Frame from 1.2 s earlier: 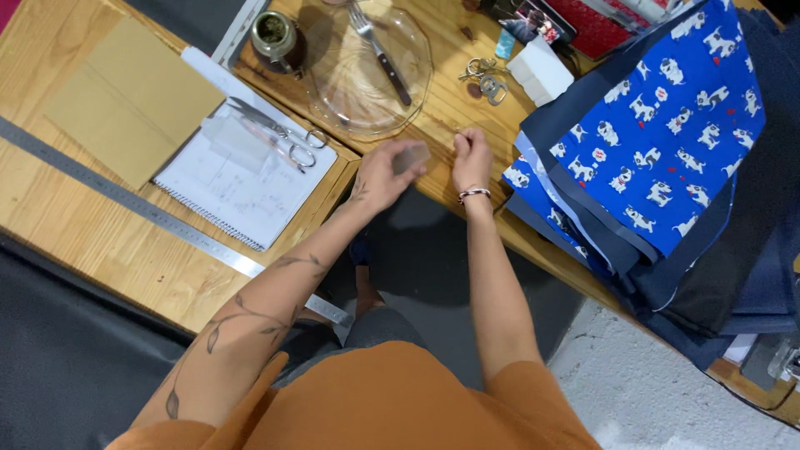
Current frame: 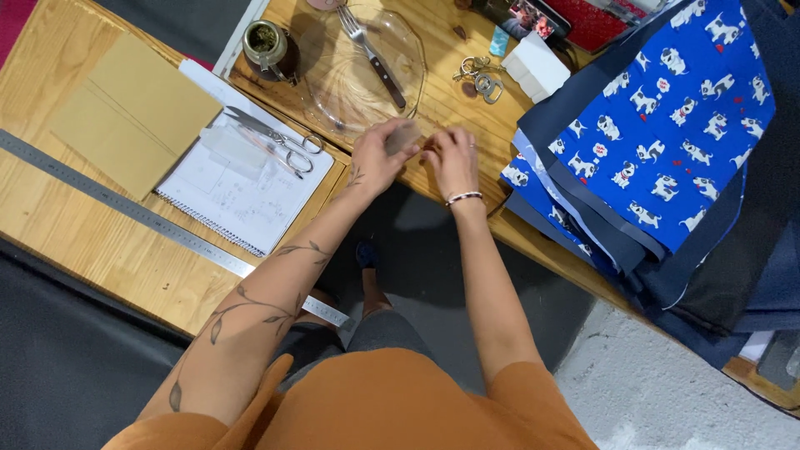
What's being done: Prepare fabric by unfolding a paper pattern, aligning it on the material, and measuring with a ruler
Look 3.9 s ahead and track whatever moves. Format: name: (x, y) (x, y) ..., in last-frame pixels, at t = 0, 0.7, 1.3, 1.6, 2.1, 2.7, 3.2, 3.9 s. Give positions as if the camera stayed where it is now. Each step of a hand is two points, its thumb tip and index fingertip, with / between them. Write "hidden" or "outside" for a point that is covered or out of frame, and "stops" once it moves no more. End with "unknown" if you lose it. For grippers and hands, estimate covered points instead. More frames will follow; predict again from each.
small translucent grey tube: (401, 138) (413, 139) (423, 142) (433, 126) (444, 122) stops
tan paper pattern: (135, 115) (135, 115) (135, 115) (135, 115) (135, 115) (135, 115) (73, 153) (168, 222)
white spiral notebook: (245, 175) (245, 175) (245, 175) (245, 175) (245, 175) (245, 175) (245, 175) (214, 167)
left hand: (421, 147)/(414, 123) (432, 146)/(421, 121) (439, 150)/(433, 126) (444, 132)/(443, 107) (445, 141)/(425, 98) (167, 230)/(155, 226) (91, 223)/(70, 218) (191, 257)/(171, 247)
right hand: (424, 155)/(429, 145) (440, 147)/(452, 138) (444, 126)/(444, 112) (440, 127)/(443, 106) (478, 151)/(479, 136) (251, 186)/(242, 160) (233, 254)/(225, 214) (229, 241)/(230, 226)

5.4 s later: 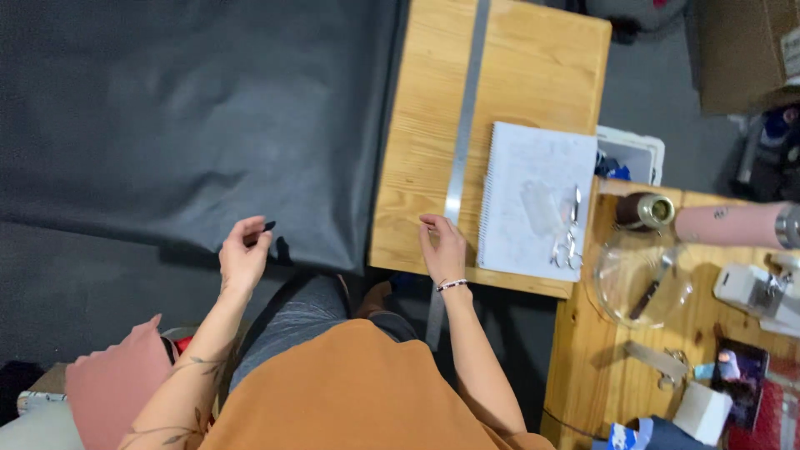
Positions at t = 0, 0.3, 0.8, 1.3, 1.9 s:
long metal ruler: (461, 150) (461, 150) (459, 136) (462, 122) (470, 107)
left hand: (269, 233)/(263, 220) (210, 218)/(190, 202) (240, 191)/(233, 167) (452, 206)/(446, 198) (491, 205)/(481, 189)
right hand: (421, 226)/(420, 220) (368, 191)/(387, 186) (450, 242)/(459, 245) (529, 247)/(550, 240) (517, 221)/(529, 214)

